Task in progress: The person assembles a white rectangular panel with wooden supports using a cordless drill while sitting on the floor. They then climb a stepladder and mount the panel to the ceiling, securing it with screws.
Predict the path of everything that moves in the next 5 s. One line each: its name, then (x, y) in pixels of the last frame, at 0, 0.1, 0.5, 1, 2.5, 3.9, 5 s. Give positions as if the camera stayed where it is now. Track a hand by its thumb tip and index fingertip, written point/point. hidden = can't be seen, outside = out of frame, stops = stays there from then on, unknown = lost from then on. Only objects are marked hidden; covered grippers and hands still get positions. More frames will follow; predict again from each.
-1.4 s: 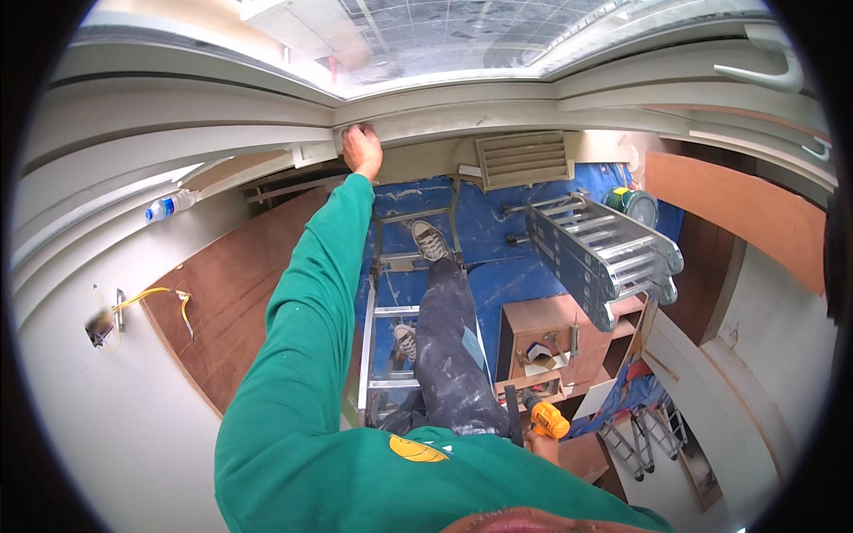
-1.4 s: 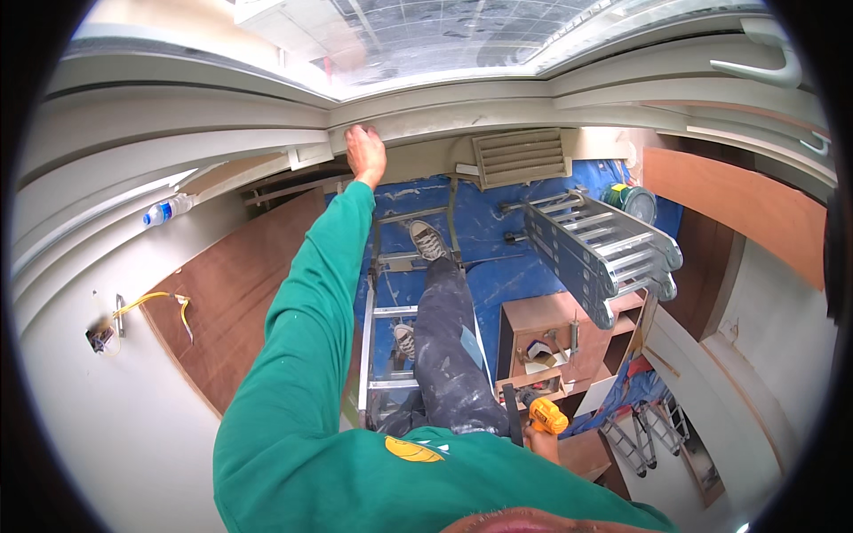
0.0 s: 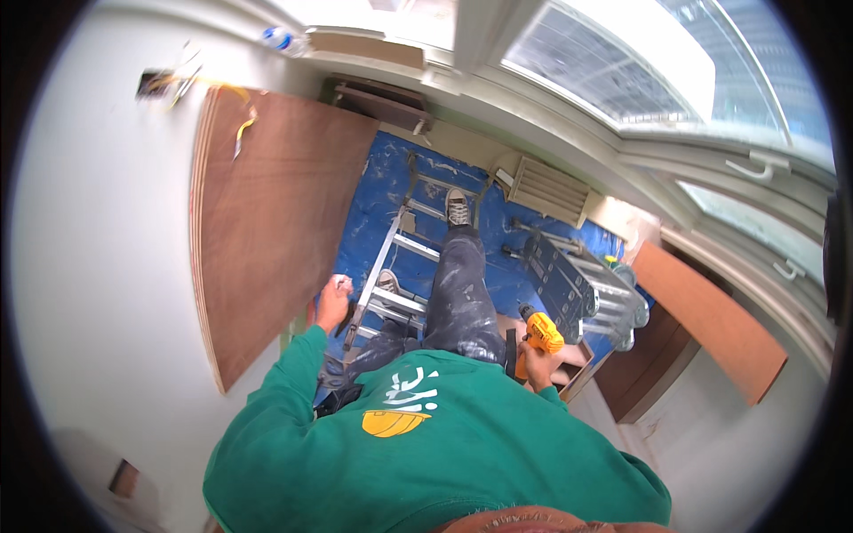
orange cordless drill: (541, 332) (547, 323) (579, 305) (534, 264) (551, 281) (459, 170) (557, 65)
left hand: (348, 282)/(349, 282) (365, 284)/(367, 282) (383, 302)/(385, 301) (385, 307)/(384, 303) (368, 302)/(370, 291) (347, 250)/(349, 245) (333, 286)/(340, 284)
right hand: (520, 344)/(523, 338) (526, 339)/(531, 331) (562, 335)/(566, 322) (528, 294)/(523, 282) (540, 301)/(541, 291) (447, 222)/(446, 195) (430, 138)/(442, 76)

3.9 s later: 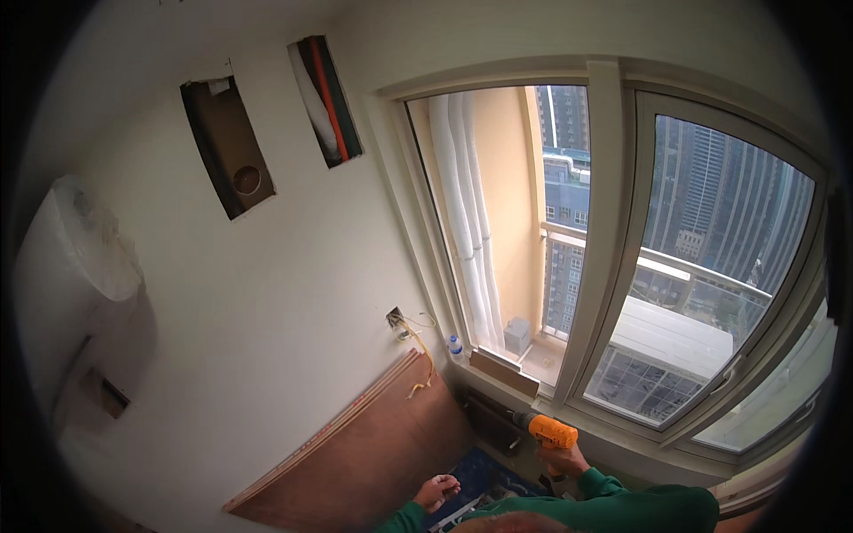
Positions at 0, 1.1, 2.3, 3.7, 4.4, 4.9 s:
orange cordless drill: (549, 430) (585, 365) (565, 355) (496, 269) (466, 267) (452, 163)
small black screw: hidden hidden hidden (386, 107) (379, 121) outside
left hand: (452, 483)/(453, 482) (456, 476)/(459, 478) (404, 405)/(409, 411) (373, 81)/(383, 96) (371, 95)/(385, 109) outside
right hand: (537, 456)/(539, 444) (553, 382)/(558, 369) (534, 370)/(536, 357) (442, 297)/(443, 278) (425, 273)/(436, 253) (382, 165)/(393, 162)

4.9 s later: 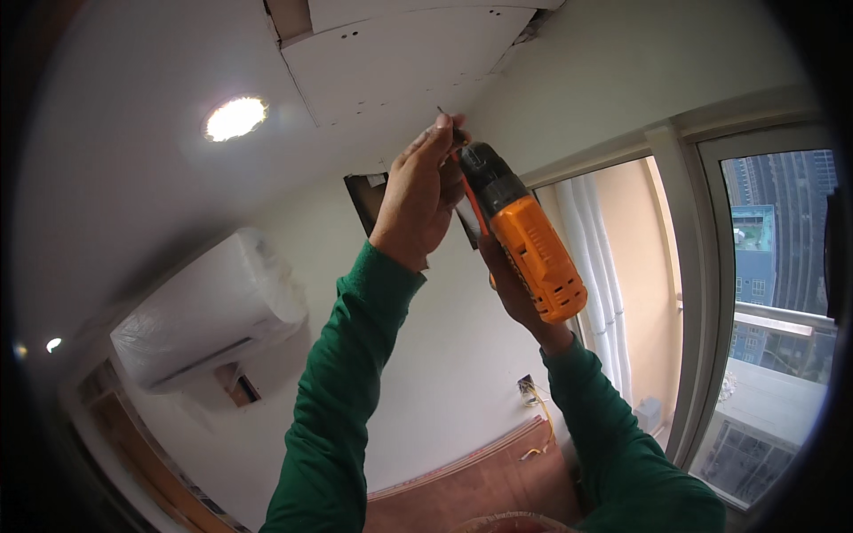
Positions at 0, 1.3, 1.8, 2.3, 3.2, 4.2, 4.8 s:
orange cordless drill: (530, 244) (488, 134) (448, 122) (437, 122) (435, 123) (440, 118) (437, 116)
small black screw: (443, 113) (393, 21) (358, 20) (355, 22) (354, 19) (353, 14) hidden
left hand: (441, 119)/(466, 125) (393, 25)/(422, 33) (357, 26)/(386, 32) (354, 26)/(383, 33) (353, 22)/(377, 29) outside outside
right hand: (482, 248)/(491, 246) (448, 160)/(449, 146) (411, 154)/(415, 137) (399, 138)/(405, 146) (393, 143)/(394, 135) (399, 132)/(404, 144) (392, 130)/(397, 146)

